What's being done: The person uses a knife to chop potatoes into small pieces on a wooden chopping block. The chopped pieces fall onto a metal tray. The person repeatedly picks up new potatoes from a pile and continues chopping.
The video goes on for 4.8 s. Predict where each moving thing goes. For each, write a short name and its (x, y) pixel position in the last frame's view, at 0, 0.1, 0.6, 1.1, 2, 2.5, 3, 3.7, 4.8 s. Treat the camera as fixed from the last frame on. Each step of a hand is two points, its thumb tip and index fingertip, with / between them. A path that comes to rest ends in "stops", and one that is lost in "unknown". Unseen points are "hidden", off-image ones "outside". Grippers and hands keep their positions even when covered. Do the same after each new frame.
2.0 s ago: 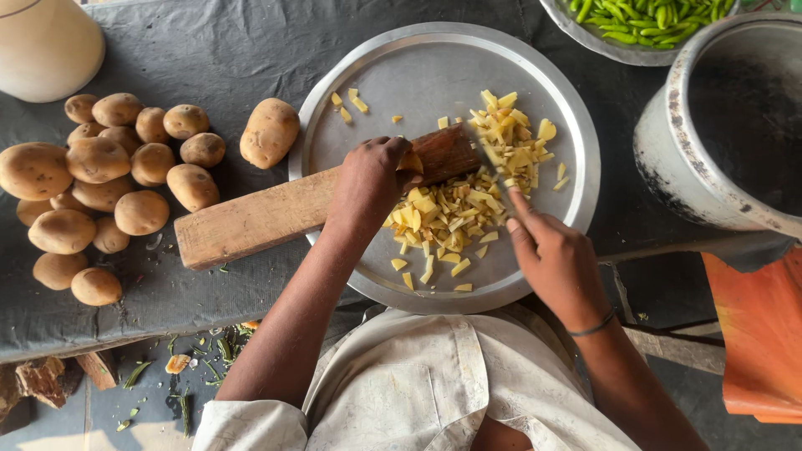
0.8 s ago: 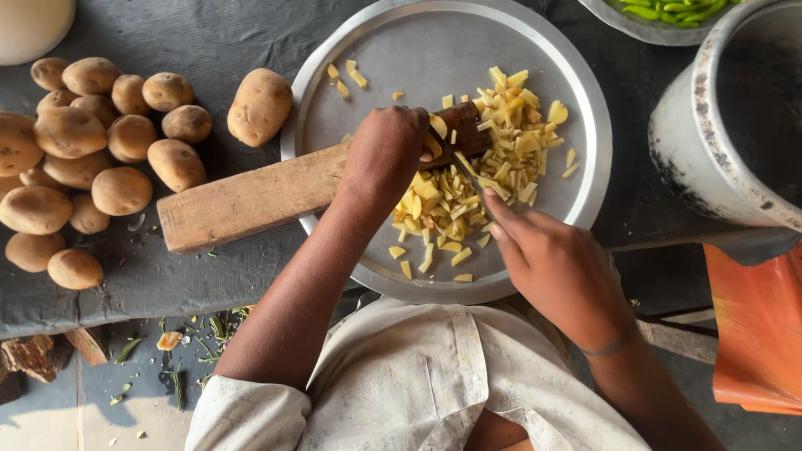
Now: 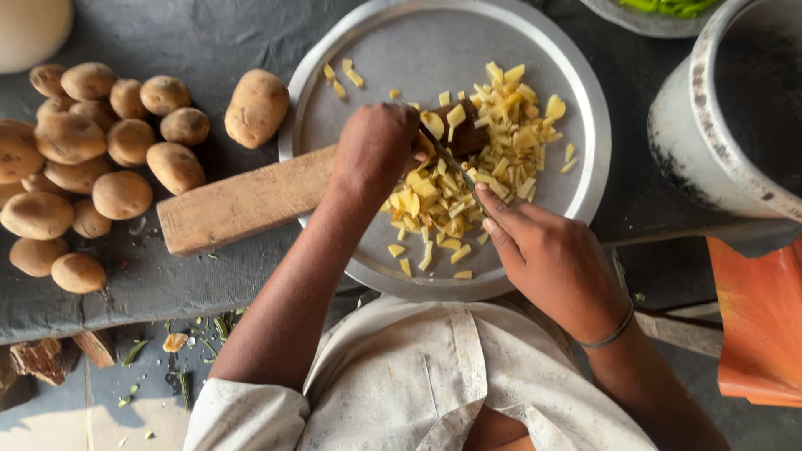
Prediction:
kitchen knife: (456, 168) (444, 160) (435, 157) (436, 157) (430, 166) (452, 198) (476, 175) (475, 193) (480, 190)
left hand: (418, 151)/(400, 141) (418, 152)/(401, 141) (418, 154)/(411, 139) (410, 154)/(412, 136) (406, 144)/(406, 142) (353, 191)/(338, 173) (360, 223)/(329, 194) (361, 225)/(337, 202) unknown
right hand: (485, 225)/(476, 184) (475, 219)/(467, 178) (455, 203)/(446, 161) (459, 204)/(451, 166) (456, 210)/(448, 171) (476, 239)/(465, 199) (511, 240)/(506, 204) (523, 255)/(512, 219) (509, 257)/(513, 220)

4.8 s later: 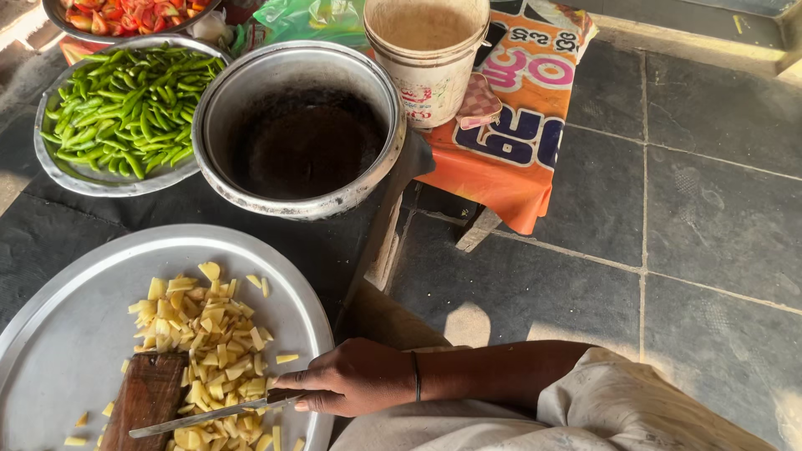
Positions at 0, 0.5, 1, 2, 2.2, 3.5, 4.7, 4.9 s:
kitchen knife: (219, 413) (224, 410) (264, 386) (233, 365) (226, 363) outside outside outside
right hand: (305, 410)/(277, 382) (308, 411)/(285, 381) (329, 385)/(291, 373) (310, 380)/(291, 358) (305, 381)/(289, 360) outside/(235, 430) outside/(244, 437) outside/(246, 437)

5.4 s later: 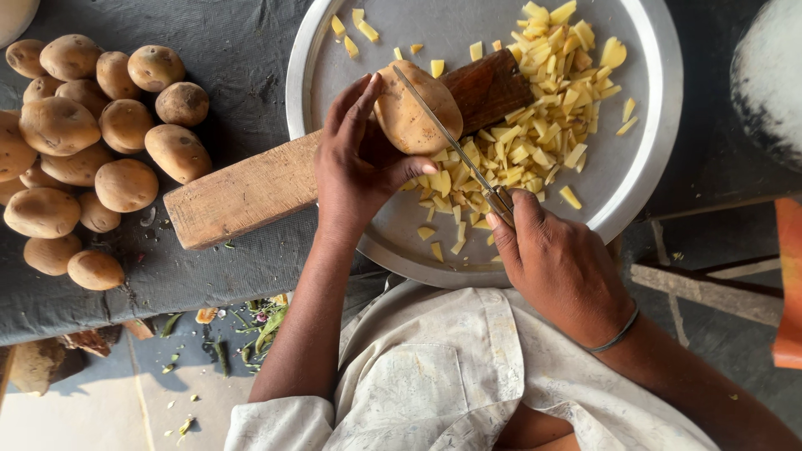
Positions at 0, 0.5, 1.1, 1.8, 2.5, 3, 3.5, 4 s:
kitchen knife: (459, 150) (456, 151) (452, 162) (443, 154) (450, 153) (442, 143) (491, 184) (533, 179)
large oblong potato: (417, 110) (412, 104) (402, 116) (417, 129) (433, 138) (419, 137) (355, 165) (313, 76)
left hand: (440, 175)/(377, 79) (432, 165)/(373, 82) (425, 170)/(372, 103) (433, 176)/(371, 92) (445, 179)/(383, 88) (448, 184)/(377, 86) (359, 228)/(334, 99) (337, 124)/(289, 16)
right hand: (493, 222)/(511, 204) (488, 221)/(511, 207) (480, 225)/(508, 222) (458, 204)/(489, 194) (467, 210)/(495, 209) (465, 196)/(489, 190) (521, 248)/(542, 234) (556, 247)/(580, 254)

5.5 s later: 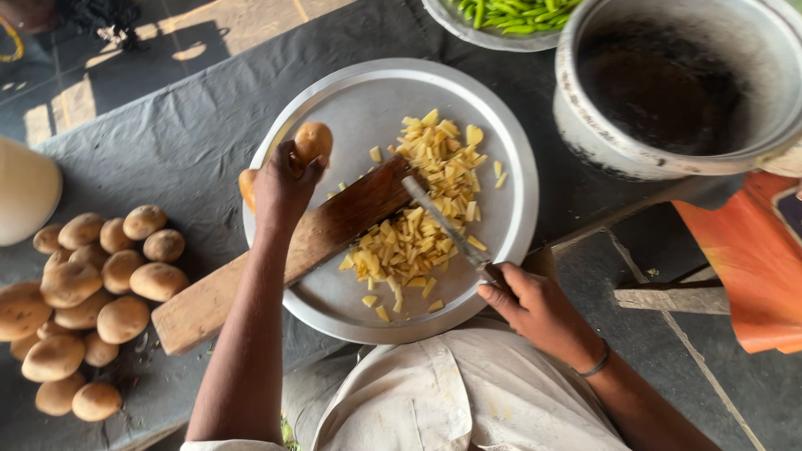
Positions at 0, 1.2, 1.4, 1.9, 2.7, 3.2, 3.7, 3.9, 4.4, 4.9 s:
kitchen knife: (454, 236) (419, 220) (410, 217) (407, 218) (385, 214) (365, 201) (430, 250) (395, 220) (381, 216) (360, 199)
potato half: (312, 143) (332, 205) (332, 203) (335, 203) (340, 201) (338, 204) (341, 208) (341, 209) (334, 206) (327, 208)
left hand: (330, 152)/(298, 133) (370, 246)/(326, 179) (375, 243)/(331, 174) (368, 235)/(335, 174) (372, 233)/(342, 180) (369, 234)/(363, 180) (375, 234)/(344, 177) (372, 233)/(334, 188) (372, 231)/(336, 184) (376, 230)/(343, 179)
right hand: (482, 291)/(491, 284) (448, 262)/(450, 228) (444, 264)/(444, 225) (441, 267)/(438, 226) (420, 267)/(409, 221) (395, 252)/(385, 209) (473, 311)/(462, 263) (433, 276)/(424, 231) (420, 277)/(409, 230) (401, 253)/(387, 210)

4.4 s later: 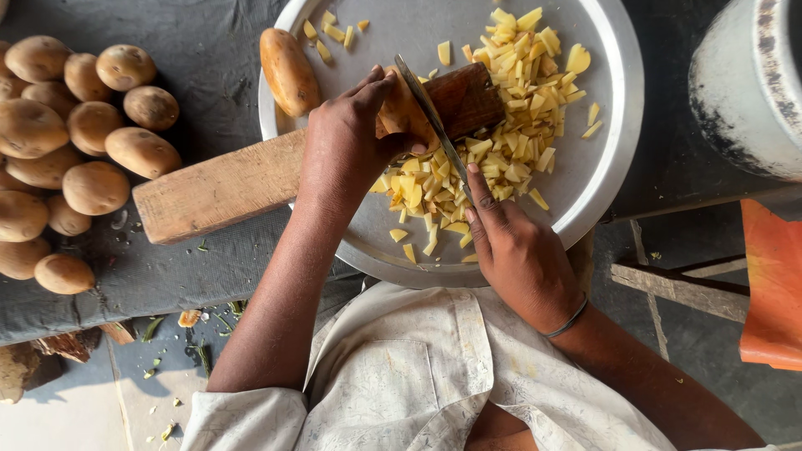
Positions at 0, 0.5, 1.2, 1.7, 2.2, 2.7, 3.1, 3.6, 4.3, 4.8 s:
kitchen knife: (442, 135) (417, 105) (492, 192) (442, 136) (408, 108) (444, 162) (430, 144) (448, 137) (435, 135) (436, 138)
left hand: (421, 150)/(391, 77) (426, 150)/(404, 72) (421, 148)/(389, 101) (416, 139)/(386, 107) (415, 139)/(395, 88) (419, 152)/(413, 87) (417, 138)/(405, 75) (409, 132)/(381, 98) (411, 134)/(385, 103) (413, 131)/(386, 92)
right hand: (468, 221)/(475, 162) (449, 186)/(449, 128) (524, 273)/(527, 213) (473, 211)/(471, 153) (440, 168)/(434, 119) (458, 215)/(457, 156) (449, 197)/(447, 142) (481, 217)/(481, 154) (470, 211)/(464, 152) (470, 218)/(467, 158)

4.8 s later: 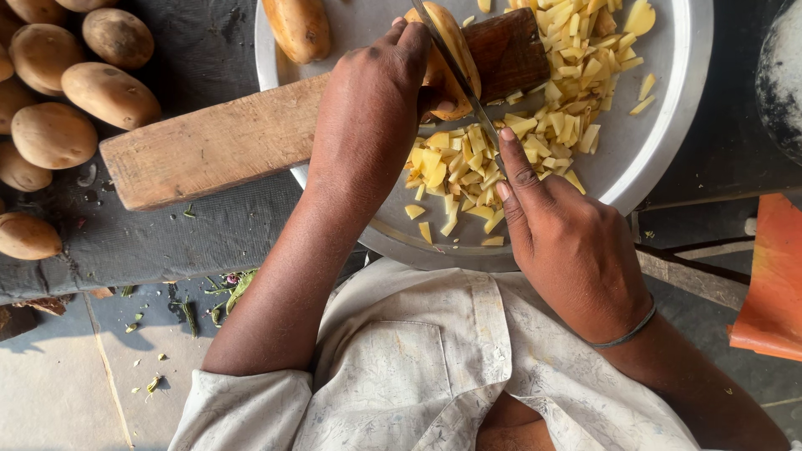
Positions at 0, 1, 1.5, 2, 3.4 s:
kitchen knife: (474, 103) (471, 95) (473, 102) (470, 104) (488, 166)
left hand: (442, 91)/(417, 39) (442, 104)/(400, 17) (440, 103)/(410, 38) (446, 107)/(415, 40) (440, 113)/(432, 24)
right hand: (502, 199)/(509, 130) (502, 191)/(510, 117) (502, 191)/(507, 124) (500, 194)/(504, 128) (515, 253)/(521, 184)

